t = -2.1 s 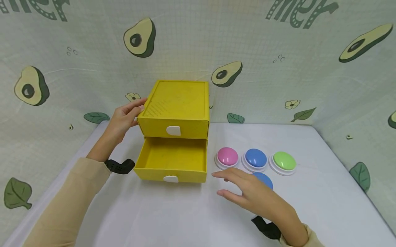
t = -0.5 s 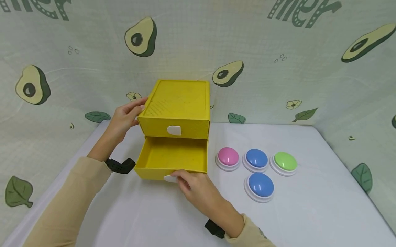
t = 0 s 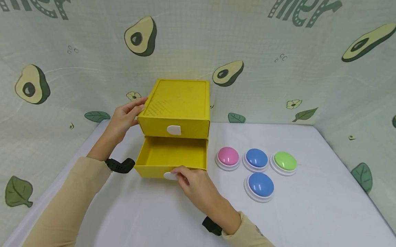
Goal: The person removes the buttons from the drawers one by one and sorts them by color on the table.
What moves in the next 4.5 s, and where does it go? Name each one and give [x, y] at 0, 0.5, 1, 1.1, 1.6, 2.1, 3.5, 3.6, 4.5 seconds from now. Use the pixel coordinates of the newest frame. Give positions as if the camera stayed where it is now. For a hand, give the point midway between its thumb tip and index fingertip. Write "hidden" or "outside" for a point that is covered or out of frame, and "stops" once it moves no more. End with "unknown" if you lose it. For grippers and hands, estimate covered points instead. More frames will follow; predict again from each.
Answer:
yellow drawer with white handle: [172, 161] [172, 159] [172, 157] [173, 156] [174, 151] [175, 147] stops
right hand: [173, 178] [174, 175] [175, 171] [175, 170] [178, 158] [178, 150] [180, 148] [180, 148] [182, 161]

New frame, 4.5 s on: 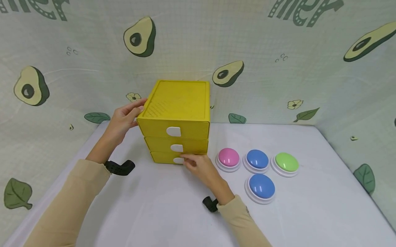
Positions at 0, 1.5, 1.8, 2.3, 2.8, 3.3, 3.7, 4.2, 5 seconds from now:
yellow drawer with white handle: [178, 158] [177, 160] [177, 162] [177, 164] [176, 168] [176, 170] [175, 172] [174, 176] [174, 178]
right hand: [182, 162] [181, 165] [181, 167] [180, 172] [180, 181] [179, 186] [179, 190] [177, 199] [177, 201]

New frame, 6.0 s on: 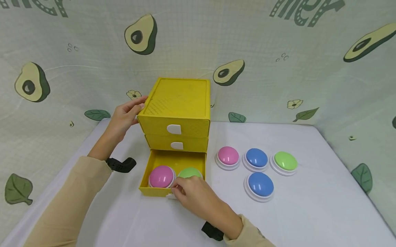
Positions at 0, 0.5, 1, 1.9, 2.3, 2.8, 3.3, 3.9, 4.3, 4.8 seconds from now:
right hand: [171, 193] [167, 180] [165, 178] [158, 182] [158, 181] [159, 181] [158, 181] [157, 181] stops

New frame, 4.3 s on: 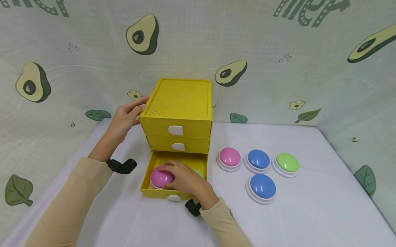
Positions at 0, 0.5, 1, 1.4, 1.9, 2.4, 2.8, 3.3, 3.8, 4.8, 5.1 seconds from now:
pink button with white base: [163, 178] [163, 176] [162, 173] [166, 172] [183, 173] [204, 172] [220, 173] [228, 177] [230, 181] stops
right hand: [159, 181] [159, 179] [159, 175] [163, 175] [182, 176] [204, 175] [221, 175] [229, 179] [230, 182] [231, 185] [231, 185]

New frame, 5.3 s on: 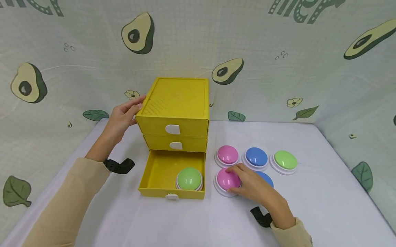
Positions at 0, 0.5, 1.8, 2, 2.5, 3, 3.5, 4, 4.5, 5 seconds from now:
green button with white base: [189, 180] [189, 180] [189, 180] [189, 180] [187, 180] [187, 179] [185, 175] [187, 171] [200, 171] [228, 170]
right hand: [229, 183] [228, 178] [187, 182] [187, 183] [186, 186] [183, 185] [182, 180] [184, 175] [199, 175] [228, 174]

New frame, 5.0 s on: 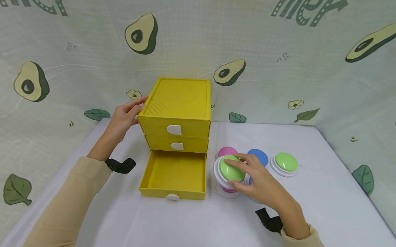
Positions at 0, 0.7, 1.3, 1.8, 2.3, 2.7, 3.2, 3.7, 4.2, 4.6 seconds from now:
green button with white base: [231, 171] [271, 175] [293, 184] [296, 190] stops
right hand: [230, 175] [272, 177] [293, 185] [297, 192] [295, 191] [295, 192] [295, 192] [289, 189] [248, 195] [206, 205]

